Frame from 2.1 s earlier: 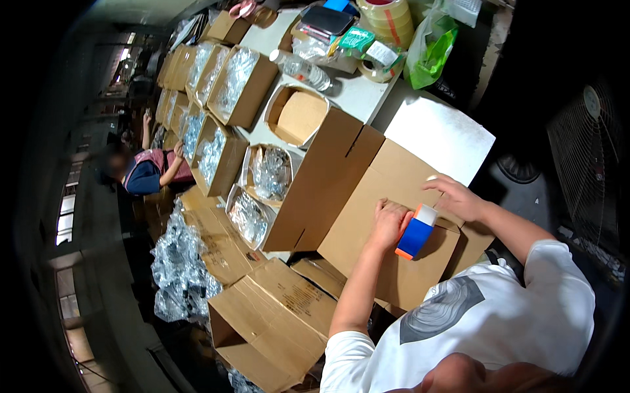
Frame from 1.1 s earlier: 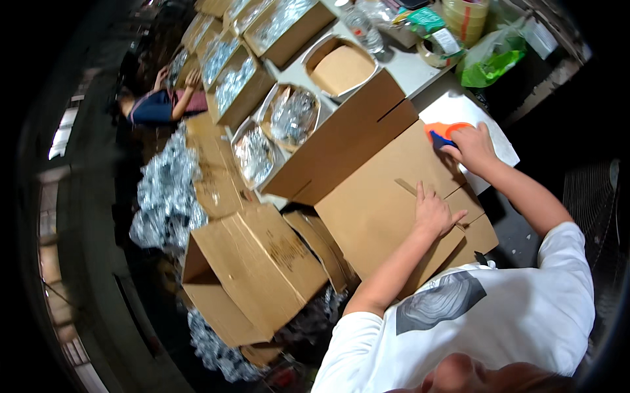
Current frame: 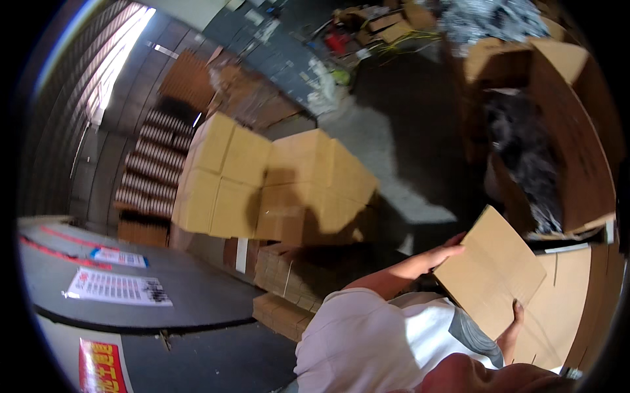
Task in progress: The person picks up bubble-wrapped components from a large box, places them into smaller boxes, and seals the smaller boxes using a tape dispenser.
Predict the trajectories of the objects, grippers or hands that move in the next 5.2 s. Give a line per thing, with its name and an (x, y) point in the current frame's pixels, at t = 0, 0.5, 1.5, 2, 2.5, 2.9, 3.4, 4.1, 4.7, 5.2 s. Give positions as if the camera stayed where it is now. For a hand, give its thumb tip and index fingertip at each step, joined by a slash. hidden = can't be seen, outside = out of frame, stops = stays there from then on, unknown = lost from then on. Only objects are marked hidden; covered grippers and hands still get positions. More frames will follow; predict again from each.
small cardboard box: (490, 272) (286, 205) hidden hidden hidden hidden hidden hidden hidden hidden
large open cardboard box: (576, 138) (576, 138) (596, 128) (594, 147) stops
bunch of bubble-wrapped black components: (587, 141) (587, 141) (587, 141) (587, 141) (585, 140) (596, 138) (586, 147) (576, 164) hidden (581, 349)
left hand: (464, 245)/(473, 234) (273, 237)/(284, 234) (589, 121)/(588, 118) (569, 145)/(571, 143) (553, 160)/(559, 168) (569, 154)/(569, 162) (559, 168)/(561, 166) (565, 159)/(562, 165) unknown
right hand: (518, 303)/(509, 294) (310, 208)/(320, 192) (548, 303)/(550, 302) (520, 309)/(522, 309) (535, 296)/(537, 297) (530, 306)/(532, 308) (534, 294)/(536, 297) (532, 291)/(534, 294) (601, 284)/(607, 280) (552, 331)/(555, 320)

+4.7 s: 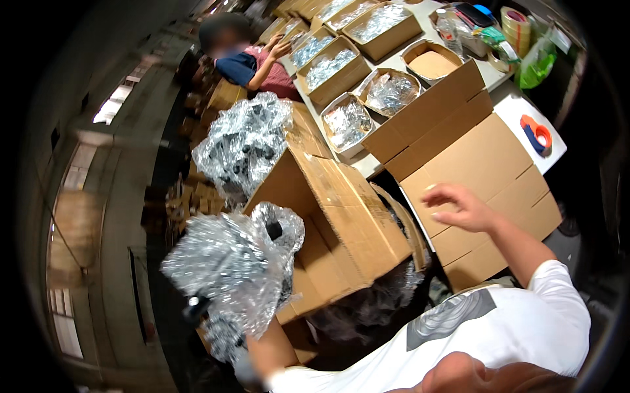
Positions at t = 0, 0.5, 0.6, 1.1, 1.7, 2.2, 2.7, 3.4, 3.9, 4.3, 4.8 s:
bunch of bubble-wrapped black components: (234, 267) (504, 192) (490, 188) (479, 183) (476, 186) (473, 182) (466, 169) (458, 164) (458, 164) (458, 164) (465, 169)
white cardboard parts tray: (390, 92) (390, 92) (390, 92) (390, 92) (390, 92) (390, 92) (390, 92) (413, 81) (390, 81) (449, 58) (501, 146)
clear bags of small hardware: (391, 92) (391, 92) (391, 92) (391, 92) (391, 92) (391, 92) (391, 92) (414, 82) (390, 78) (448, 57) (482, 147)
left hand: (229, 302)/(241, 273) (472, 194)/(482, 187) (472, 187)/(473, 182) (490, 212)/(490, 193) (470, 227)/(468, 214) (481, 207)/(473, 188) (489, 211)/(478, 181) (437, 142)/(414, 129) (424, 134)/(407, 120) (445, 149)/(419, 132) (480, 201)/(459, 177)
right hand: (440, 216)/(429, 198) (501, 210)/(488, 205) (510, 195)/(507, 192) (471, 154)/(465, 147) (475, 177)/(476, 166) (517, 226)/(517, 214) (495, 181)/(488, 170) (433, 100)/(436, 101) (424, 77)/(426, 75) (503, 65)/(489, 69) (520, 190)/(532, 165)

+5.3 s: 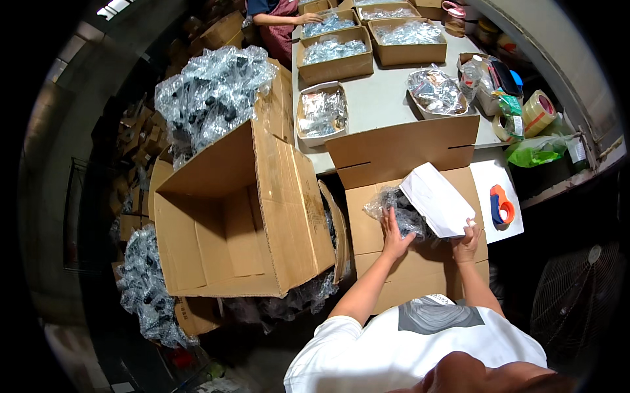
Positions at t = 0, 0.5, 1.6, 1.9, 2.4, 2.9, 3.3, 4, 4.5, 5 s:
blue and orange tape dispenser: (501, 206) (501, 206) (501, 206) (504, 206) (496, 189) (434, 217) (441, 244) (448, 228) (438, 233) (440, 285)
small cardboard box: (418, 231) (411, 231) (422, 207) (425, 207) (418, 208) (426, 209) (424, 215) (430, 212) (421, 214) (422, 211)
bunch of bubble-wrapped black components: (399, 213) (412, 219) (412, 219) (412, 219) (412, 219) (412, 219) (412, 219) hidden hidden hidden
white cardboard parts tray: (437, 200) (462, 184) (374, 98) stops
left hand: (413, 233)/(389, 207) (423, 280)/(427, 262) (411, 213)/(408, 196) (417, 225)/(412, 202) (418, 226)/(410, 200) (419, 189)/(423, 199) (413, 168)/(408, 168) (421, 234)/(415, 199) (417, 248)/(413, 209) (427, 254)/(426, 217)
right hand: (446, 241)/(457, 233) (464, 223)/(492, 217) (420, 215)/(420, 179) (491, 200)/(489, 191) (482, 208)/(497, 198) (426, 241)/(441, 224) (433, 268)/(447, 251) (437, 251)/(447, 229) (430, 252)/(437, 229) (435, 266)/(433, 269)

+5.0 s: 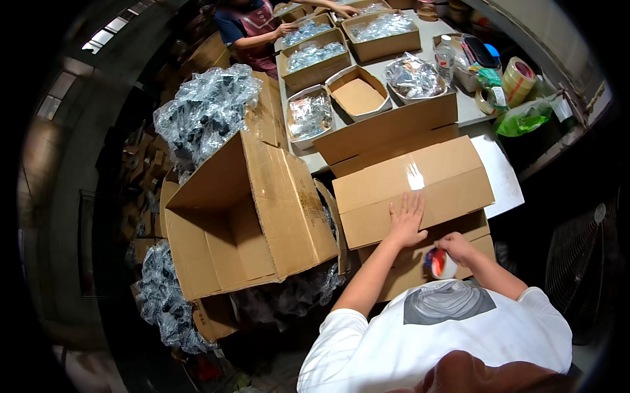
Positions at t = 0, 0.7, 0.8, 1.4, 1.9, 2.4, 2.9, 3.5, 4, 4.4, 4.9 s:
blue and orange tape dispenser: (439, 262) (415, 206) (415, 206) (415, 206) (415, 206) (418, 193) (381, 204) (403, 204) (404, 202) (459, 184) (449, 194)
small cardboard box: (413, 193) (399, 195) (390, 199) (408, 205) (419, 199) (427, 198) (425, 198) (431, 197) (434, 197) (434, 196) (436, 211)
left hand: (426, 235)/(421, 199) (397, 220)/(389, 222) (382, 220)/(391, 229) (380, 221)/(370, 216) (399, 204)/(391, 202) (396, 206)/(388, 211) (386, 207)/(389, 209) (377, 210)/(383, 210) (387, 207)/(382, 209) (376, 181)/(375, 180) (436, 159)/(437, 159)
right hand: (435, 246)/(435, 249) (365, 173)/(359, 167) (359, 184)/(356, 183) (362, 189)/(364, 189) (350, 187)/(369, 180) (438, 214)/(437, 195) (415, 205)/(398, 188) (434, 204)/(408, 197) (426, 208)/(406, 199) (475, 188)/(458, 163) (460, 221)/(476, 197)

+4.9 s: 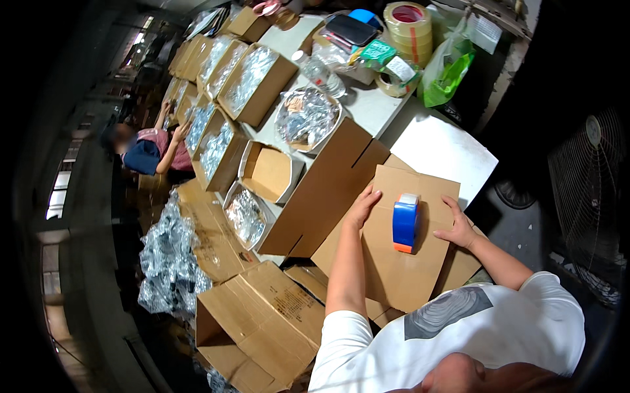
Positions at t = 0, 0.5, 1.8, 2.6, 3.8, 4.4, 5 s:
blue and orange tape dispenser: (405, 223) (405, 223) (446, 194) (432, 177) hidden hidden (432, 186)
small cardboard box: (406, 241) (402, 248) (413, 267) (396, 261) outside outside hidden
left hand: (378, 190)/(382, 182) (380, 201)/(390, 204) (419, 232)/(418, 227) (429, 253)/(403, 238) outside outside (381, 384)/(378, 380)
right hand: (436, 235)/(442, 198) (437, 238)/(447, 222) (448, 189)/(454, 172) (443, 195)/(441, 186) outside outside (293, 349)/(286, 351)

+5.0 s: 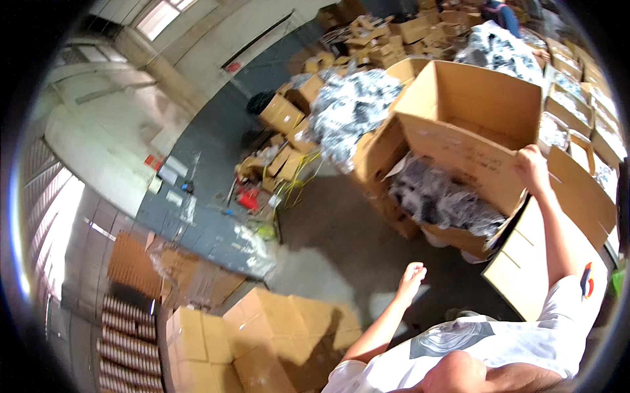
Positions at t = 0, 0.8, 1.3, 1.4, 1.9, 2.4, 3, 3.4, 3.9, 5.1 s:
large open cardboard box: (471, 128) (511, 171) hidden hidden hidden hidden hidden hidden hidden hidden
left hand: (422, 272)/(420, 267) (419, 191)/(446, 187) (563, 182)/(587, 172) unknown
right hand: (519, 168)/(520, 162) (524, 307)/(526, 308) unknown

